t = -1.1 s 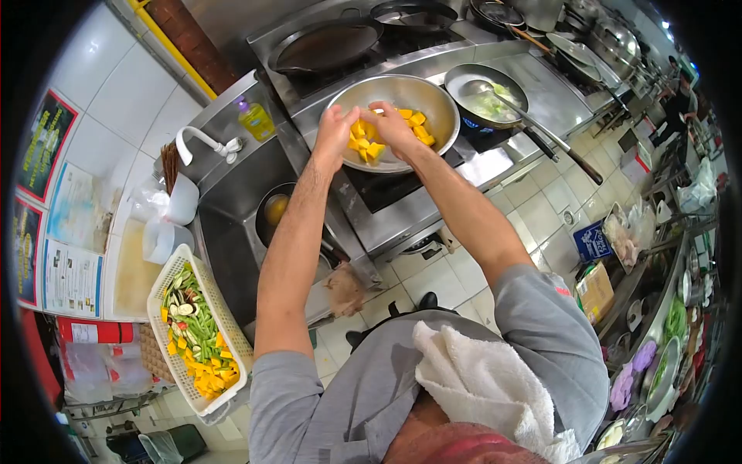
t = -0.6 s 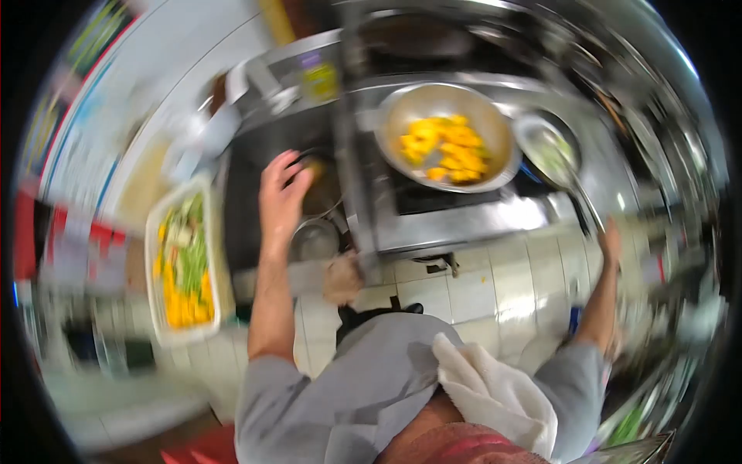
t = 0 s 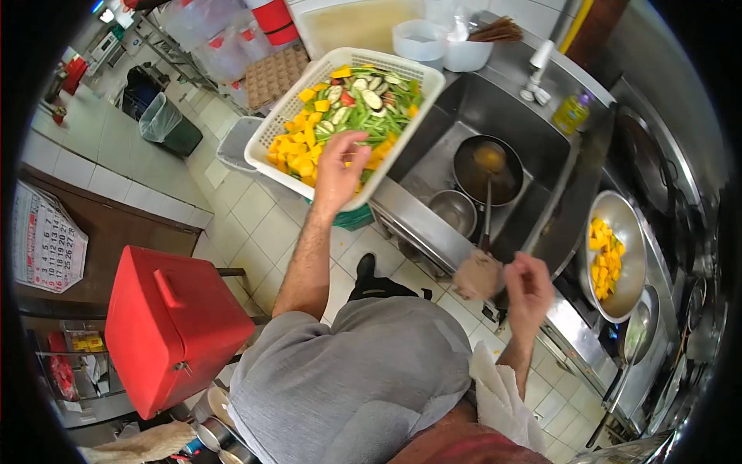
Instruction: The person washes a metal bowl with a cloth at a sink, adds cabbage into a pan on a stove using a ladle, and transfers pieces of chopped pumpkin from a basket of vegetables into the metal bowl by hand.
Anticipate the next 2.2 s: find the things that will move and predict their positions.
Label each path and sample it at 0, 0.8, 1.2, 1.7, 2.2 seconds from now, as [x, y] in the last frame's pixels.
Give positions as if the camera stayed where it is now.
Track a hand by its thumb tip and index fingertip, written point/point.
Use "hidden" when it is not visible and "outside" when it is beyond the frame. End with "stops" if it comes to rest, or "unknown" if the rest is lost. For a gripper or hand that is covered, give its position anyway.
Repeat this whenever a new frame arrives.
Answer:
handful of chopped pumpkin pieces: hidden [310, 122] [299, 131] [307, 139] [298, 151]
handful of chopped pumpkin pieces: hidden hidden [358, 149] [366, 116] [349, 147]
left hand: [366, 148]/[364, 135] [310, 128]/[309, 123] [309, 134]/[305, 131] [314, 140]/[315, 130] [304, 159]/[297, 153]
right hand: [508, 269]/[517, 257] [367, 166]/[350, 150] [364, 149]/[353, 136] [364, 115]/[364, 105] [345, 146]/[357, 139]

